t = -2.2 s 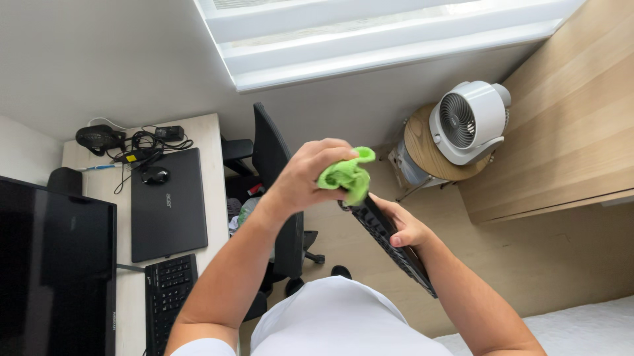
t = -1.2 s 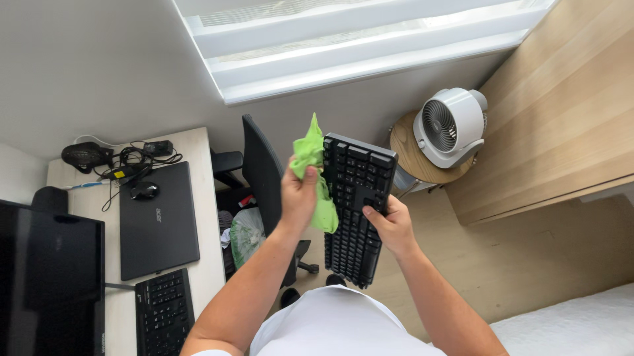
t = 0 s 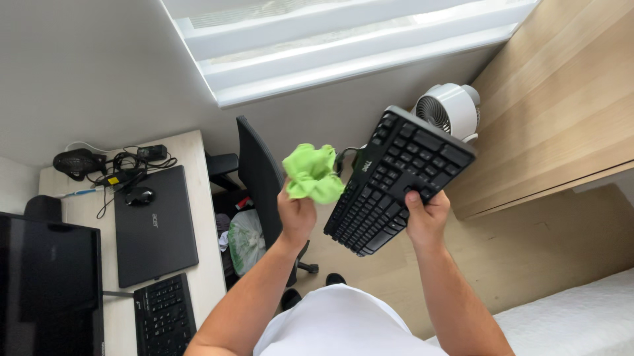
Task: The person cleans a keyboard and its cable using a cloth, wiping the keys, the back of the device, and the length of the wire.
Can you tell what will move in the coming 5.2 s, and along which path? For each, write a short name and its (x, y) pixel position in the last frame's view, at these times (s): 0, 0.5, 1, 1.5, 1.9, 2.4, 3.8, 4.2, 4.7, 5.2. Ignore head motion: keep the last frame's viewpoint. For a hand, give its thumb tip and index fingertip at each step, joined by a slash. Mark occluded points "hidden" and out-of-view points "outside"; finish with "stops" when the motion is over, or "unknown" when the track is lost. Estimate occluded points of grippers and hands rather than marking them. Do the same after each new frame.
green cleaning cloth: (312, 173) (339, 179) (336, 189) (342, 194) (323, 202) (293, 182) (270, 190) (225, 265) (185, 328) (209, 321)
black Dell keyboard: (389, 185) (379, 191) (385, 187) (406, 177) (420, 170) (408, 176) (306, 166) (211, 217) (155, 279) (183, 286)
coiled black keyboard cable: (343, 158) (301, 177) (336, 160) (370, 144) (368, 138) (387, 139) hidden (257, 288) (223, 318) (240, 309)
left hand: (307, 181)/(310, 164) (342, 186)/(340, 171) (341, 183)/(348, 181) (342, 199)/(345, 185) (325, 208)/(330, 194) (294, 185)/(296, 176) (277, 186)/(271, 171) (214, 252)/(204, 242) (151, 331)/(156, 321) (184, 324)/(189, 313)
right hand: (408, 191)/(407, 181) (401, 193)/(399, 181) (411, 191)/(410, 178) (448, 168)/(440, 155) (474, 168)/(458, 147) (435, 177)/(420, 163) (327, 166)/(310, 146) (231, 221)/(199, 198) (218, 304)/(224, 300) (231, 309)/(227, 299)

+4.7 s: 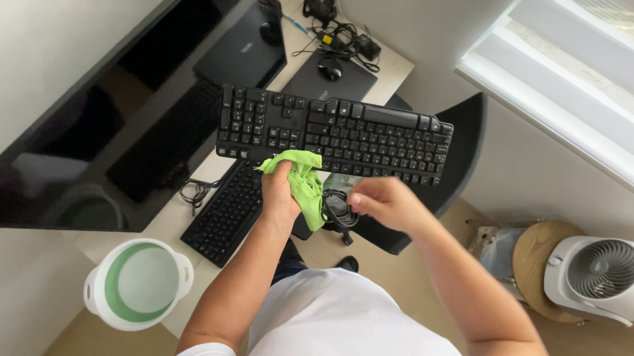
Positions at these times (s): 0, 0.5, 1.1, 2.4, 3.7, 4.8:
green cleaning cloth: (302, 181) (290, 189) (284, 187) (281, 174) (299, 178) (299, 158)
black Dell keyboard: (334, 134) (303, 149) (289, 149) stops
coiled black keyboard cable: (340, 210) (307, 203) (297, 195) (302, 215) (307, 195) hidden
left hand: (288, 158)/(295, 155) (279, 171)/(287, 169) (272, 172)/(278, 171) (285, 192)/(270, 175) (297, 205)/(298, 177) (300, 186)/(305, 172)
right hand: (350, 200)/(351, 201) (311, 201)/(313, 191) (307, 205)/(308, 200) (303, 202)/(300, 200) (319, 175)/(315, 181) (312, 176)/(307, 177)

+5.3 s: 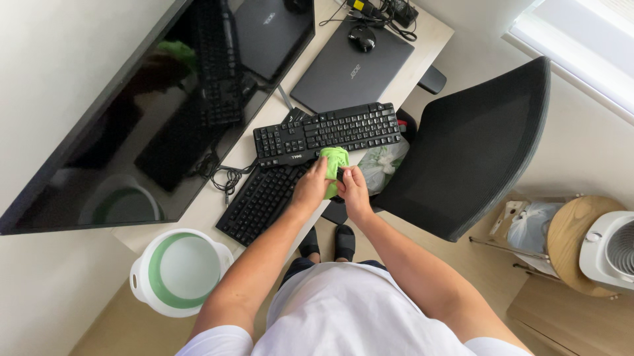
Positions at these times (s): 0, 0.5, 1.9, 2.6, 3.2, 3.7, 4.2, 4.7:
green cleaning cloth: (334, 164) (325, 168) (309, 171) (348, 180) (369, 187) (362, 186) (364, 186) (331, 178)
coiled black keyboard cable: (340, 175) (335, 173) (327, 197) stops
left hand: (330, 181)/(322, 159) (321, 175)/(320, 157) (282, 158)/(293, 151) (314, 166)/(320, 164) (349, 189)/(348, 182) (330, 183)/(334, 173) (330, 194)/(325, 185) (217, 163)/(260, 136)
right hand: (347, 170)/(340, 172) (343, 167)/(337, 170) (335, 157)/(333, 149) (350, 161)/(350, 149) (362, 165)/(358, 157) (381, 173)/(381, 159) (408, 168)/(386, 139) (410, 163)/(392, 151)

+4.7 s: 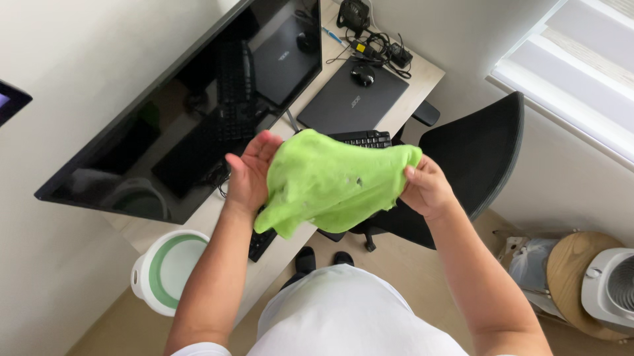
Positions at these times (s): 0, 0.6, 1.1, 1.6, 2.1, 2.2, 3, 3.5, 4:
green cleaning cloth: (332, 182) (340, 183) (334, 188) (333, 180) (303, 177) (296, 176) (321, 200) stops
left hand: (230, 162)/(269, 141) (285, 189)/(284, 167) (285, 175)/(277, 154) (275, 163)/(284, 164) (286, 174)/(286, 167) (291, 178)/(288, 171) (325, 205)/(331, 192) (318, 196)/(320, 191) (315, 193)/(318, 181)
right hand: (404, 170)/(389, 160) (405, 156)/(400, 158) (403, 167)/(401, 148) (386, 149)/(383, 154) (359, 176)/(362, 170) (353, 190)/(359, 181) (336, 201)/(329, 195) (332, 205)/(329, 196) (329, 205)/(327, 194)

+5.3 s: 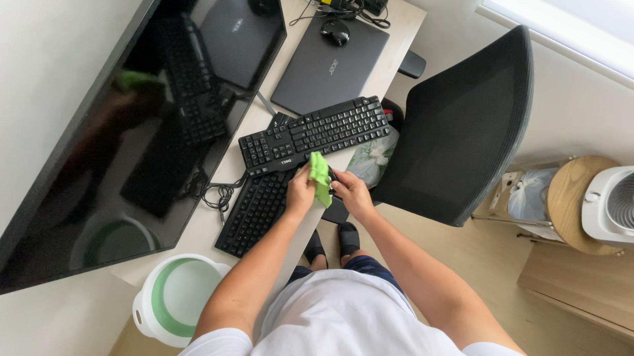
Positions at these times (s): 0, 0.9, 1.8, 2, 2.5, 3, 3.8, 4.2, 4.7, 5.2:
green cleaning cloth: (320, 177) (317, 169) (304, 176) (303, 173) (321, 178) (300, 176) (307, 176) (310, 179) (312, 180) (313, 191)
coiled black keyboard cable: (332, 180) (329, 172) (321, 180) (321, 178) (320, 174) (319, 169) (325, 177) (323, 176) (325, 181) (330, 182)
left hand: (313, 177)/(315, 168) (313, 176)/(314, 157) (301, 169)/(300, 163) (312, 176)/(313, 164) (315, 168)/(308, 174) (290, 170)/(294, 170) (298, 167)/(301, 168) (314, 174)/(299, 164) (307, 178)/(314, 164) (319, 185)/(317, 180)
right hand: (334, 184)/(330, 172) (330, 176)/(328, 165) (324, 176)/(319, 171) (323, 179)/(319, 175) (325, 175)/(320, 171) (329, 168)/(323, 164) (327, 174)/(321, 169) (329, 177)/(323, 174) stops

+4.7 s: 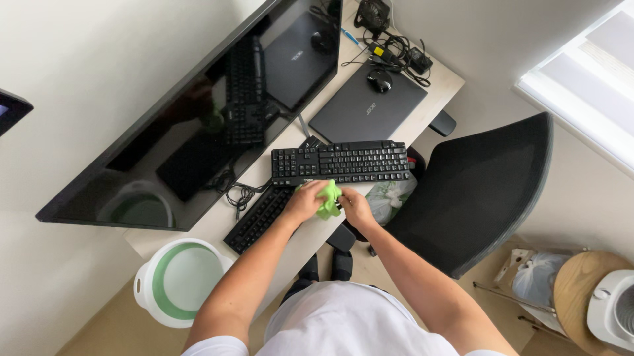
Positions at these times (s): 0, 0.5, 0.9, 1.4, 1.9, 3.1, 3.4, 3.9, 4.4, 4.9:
green cleaning cloth: (327, 198) (325, 209) (330, 211) (336, 205) (338, 210) (325, 204) stops
black Dell keyboard: (341, 163) (341, 163) (341, 163) (341, 163) (341, 163) (341, 163) (341, 163) (341, 163) (336, 152) (332, 147)
left hand: (323, 195)/(332, 183) (332, 204)/(331, 199) (334, 202)/(336, 186) (341, 198)/(333, 194) (349, 195)/(345, 179) (332, 191)/(332, 170) (330, 192)/(340, 180) (329, 195)/(322, 191) (322, 195)/(316, 188) (329, 198)/(316, 188)
right hand: (340, 199)/(336, 193) (339, 201)/(344, 196) (347, 198)/(342, 197) (339, 207)/(342, 194) (339, 205)/(339, 196) (343, 202)/(339, 194) (345, 200)/(341, 194) (345, 201)/(340, 194) (352, 167)/(342, 170) (343, 163)/(342, 166)

